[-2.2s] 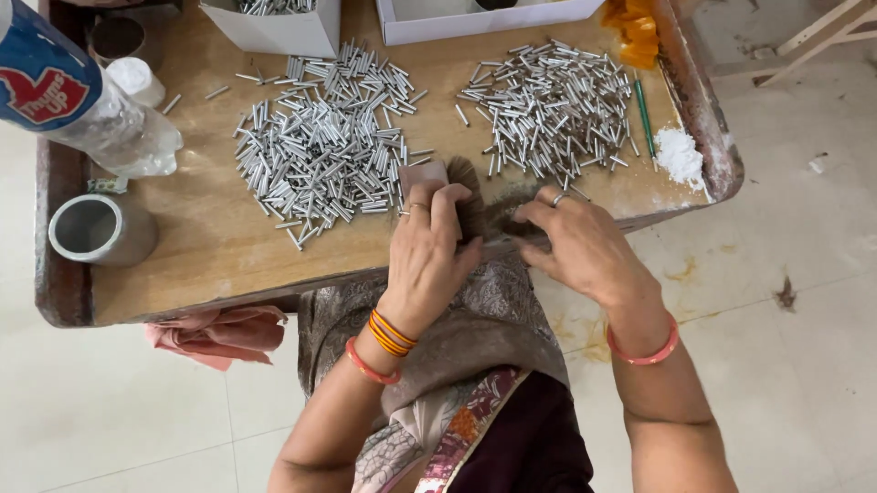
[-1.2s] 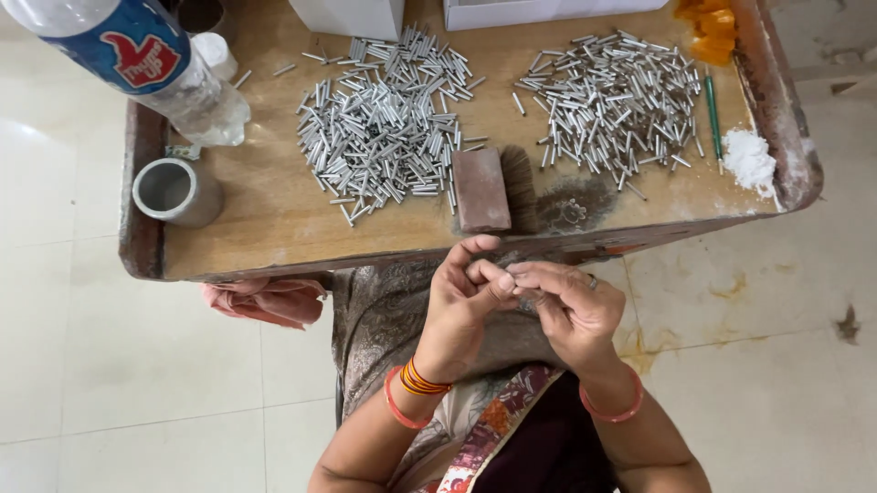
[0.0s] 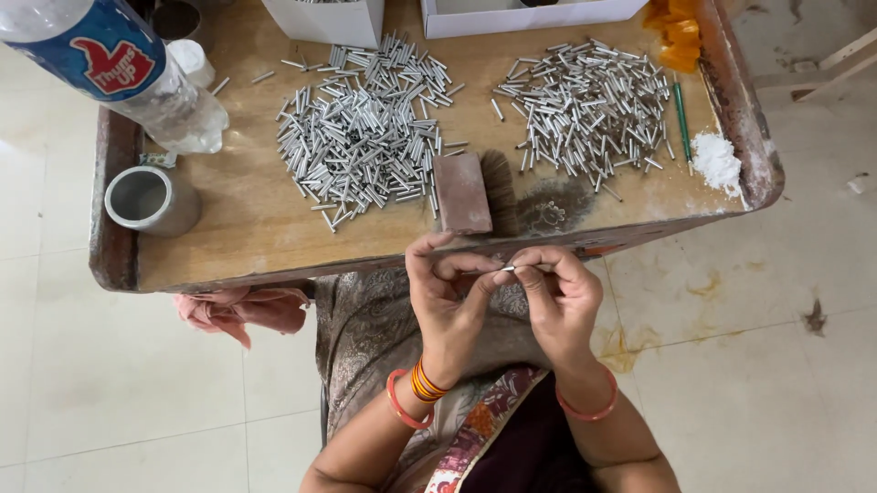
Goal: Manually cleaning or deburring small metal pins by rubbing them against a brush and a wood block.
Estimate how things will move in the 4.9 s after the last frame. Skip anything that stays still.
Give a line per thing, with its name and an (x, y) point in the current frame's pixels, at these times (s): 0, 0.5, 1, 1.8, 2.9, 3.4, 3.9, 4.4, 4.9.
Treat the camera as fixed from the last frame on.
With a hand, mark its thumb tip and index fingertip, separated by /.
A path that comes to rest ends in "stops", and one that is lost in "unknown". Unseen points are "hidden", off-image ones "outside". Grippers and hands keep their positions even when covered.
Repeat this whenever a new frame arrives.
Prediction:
small silver metal tube: (508, 268) (496, 268) (487, 279) (480, 283) hidden hidden hidden hidden hidden
left hand: (502, 274)/(453, 235) (481, 266)/(441, 246) (481, 278)/(434, 251) (474, 280)/(430, 262) (507, 222)/(493, 172) (500, 212)/(501, 184) (502, 207)/(498, 194) (496, 253)/(483, 221) (519, 267)/(495, 226)
right hand: (520, 265)/(523, 262) (504, 276)/(503, 256) (500, 284)/(500, 270) (492, 295)/(491, 278) (559, 193)/(552, 144) (515, 206)/(515, 192) (534, 206)/(538, 196) (550, 230)/(555, 216) (523, 285)/(534, 270)

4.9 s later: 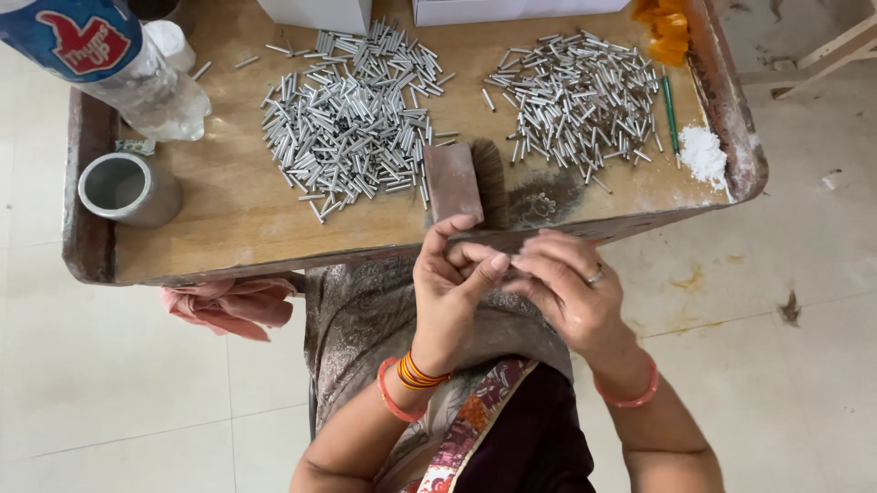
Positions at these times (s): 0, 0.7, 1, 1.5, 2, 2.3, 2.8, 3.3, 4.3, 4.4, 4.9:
small silver metal tube: hidden hidden (467, 230) (490, 267) (484, 268) (475, 271) (476, 281) hidden hidden hidden hidden
left hand: (503, 262)/(478, 219) (405, 184)/(398, 182) (453, 237)/(454, 230) (482, 274)/(432, 232) (466, 264)/(423, 249) (460, 273)/(410, 248) (465, 282)/(416, 252) (453, 274)/(412, 241) (494, 214)/(482, 159) (496, 212)/(483, 162) (485, 208)/(485, 181)
right hand: (508, 280)/(518, 264) (539, 200)/(540, 199) (526, 233)/(527, 228) (504, 265)/(507, 262) (491, 284)/(497, 247) (486, 281)/(484, 269) (487, 287)/(486, 276) (458, 301)/(484, 242) (562, 185)/(557, 138) (556, 183)/(553, 133) (499, 205)/(499, 194)

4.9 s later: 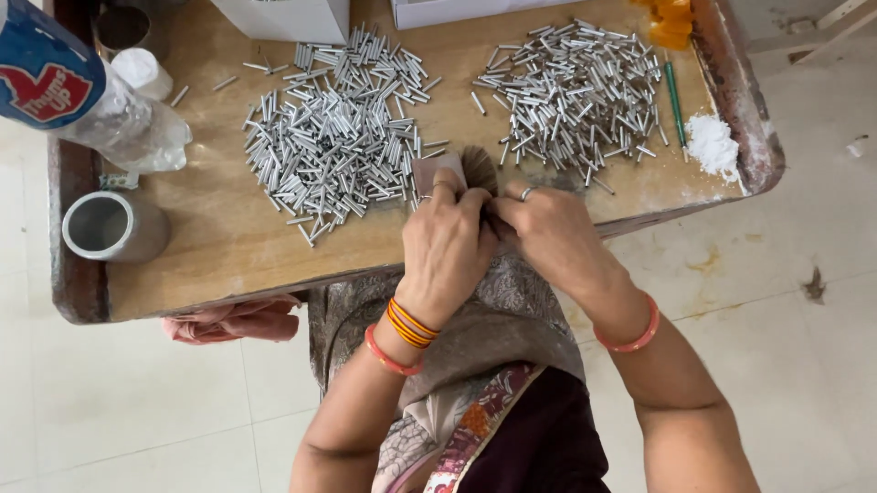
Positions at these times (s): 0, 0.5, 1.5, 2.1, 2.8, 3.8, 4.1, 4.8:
small silver metal tube: hidden hidden hidden hidden (496, 281) (483, 289) (483, 296) (477, 303)
left hand: (485, 226)/(483, 198) (491, 221)/(486, 209) (506, 282)/(473, 234) (416, 249)/(419, 238) (489, 289)/(480, 262) (470, 289)/(422, 272) (471, 298)/(418, 273) (466, 301)/(417, 277)
right hand: (500, 221)/(498, 210) (511, 217)/(515, 207) (516, 296)/(523, 288) (530, 236)/(529, 235) (521, 277)/(518, 272) (491, 298)/(491, 284) (492, 305)/(492, 293) (479, 312)/(484, 285)

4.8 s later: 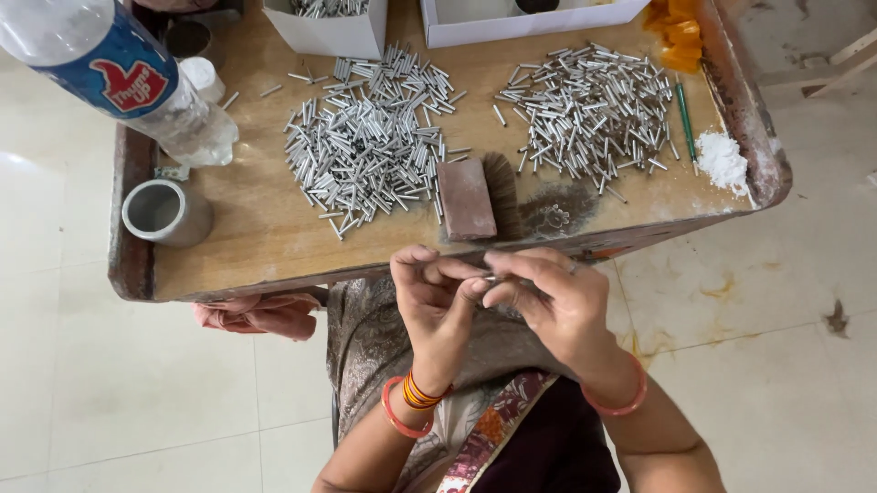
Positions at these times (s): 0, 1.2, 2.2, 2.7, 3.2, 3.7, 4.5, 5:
left hand: (479, 277)/(435, 254) (503, 225)/(505, 196) (508, 246)/(497, 214) (518, 263)/(490, 218) (494, 278)/(481, 248) (419, 189)/(418, 188) (504, 277)/(457, 235) (490, 272)/(450, 250)
right hand: (492, 286)/(497, 259) (518, 222)/(515, 207) (545, 234)/(550, 212) (532, 274)/(534, 266) (516, 263)/(518, 258) (557, 210)/(557, 208) (525, 269)/(528, 265) (509, 282)/(511, 255)

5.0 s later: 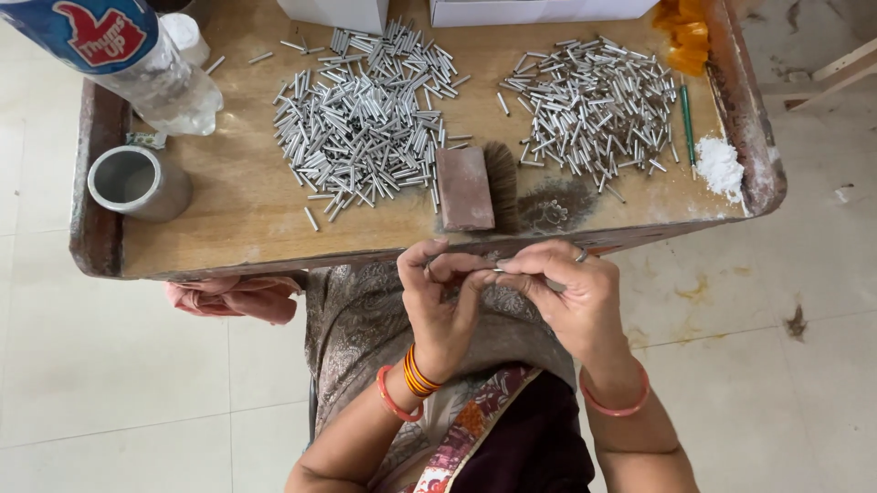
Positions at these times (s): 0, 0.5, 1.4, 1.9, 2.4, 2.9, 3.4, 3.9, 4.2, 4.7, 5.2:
small silver metal tube: hidden hidden hidden hidden hidden hidden hidden hidden hidden (493, 241) (508, 273)
left hand: (482, 271)/(442, 247) (482, 281)/(435, 248) (510, 238)/(487, 179) (490, 207)/(493, 170) (504, 198)/(500, 183) (503, 232)/(497, 169) (524, 275)/(502, 213) (497, 272)/(484, 237) (426, 208)/(426, 195) (480, 245)/(480, 235) (496, 279)/(452, 235)
right hand: (502, 282)/(505, 255) (503, 286)/(504, 274) (554, 204)/(582, 154) (520, 199)/(521, 178) (515, 203)/(517, 188) (544, 235)/(548, 215) (536, 266)/(543, 254) (512, 284)/(515, 272) (555, 214)/(554, 212) (542, 248)/(541, 243) (523, 271)/(523, 264)

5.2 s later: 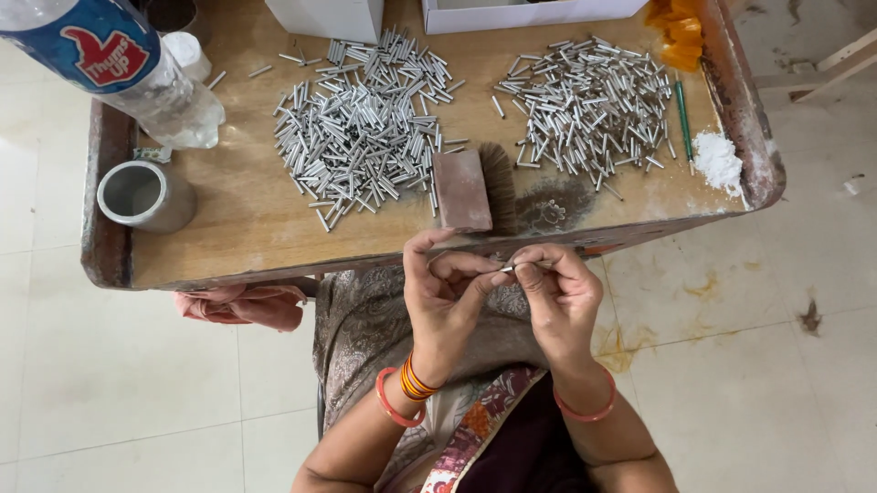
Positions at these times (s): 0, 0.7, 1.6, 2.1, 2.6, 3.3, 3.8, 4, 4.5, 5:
left hand: (495, 275)/(451, 233) (480, 270)/(433, 248) (510, 235)/(487, 171) (499, 208)/(496, 175) (506, 204)/(500, 192) (478, 257)/(472, 242) (502, 263)/(481, 227) (494, 271)/(482, 239) (421, 168)/(417, 166) (500, 267)/(494, 243)
right hand: (523, 266)/(522, 259) (504, 280)/(503, 266) (565, 180)/(575, 134) (517, 207)/(513, 190) (514, 207)/(521, 194) (546, 234)/(554, 228) (507, 292)/(520, 268) (506, 283)/(511, 269) (551, 201)/(550, 199) (535, 257)/(535, 255)

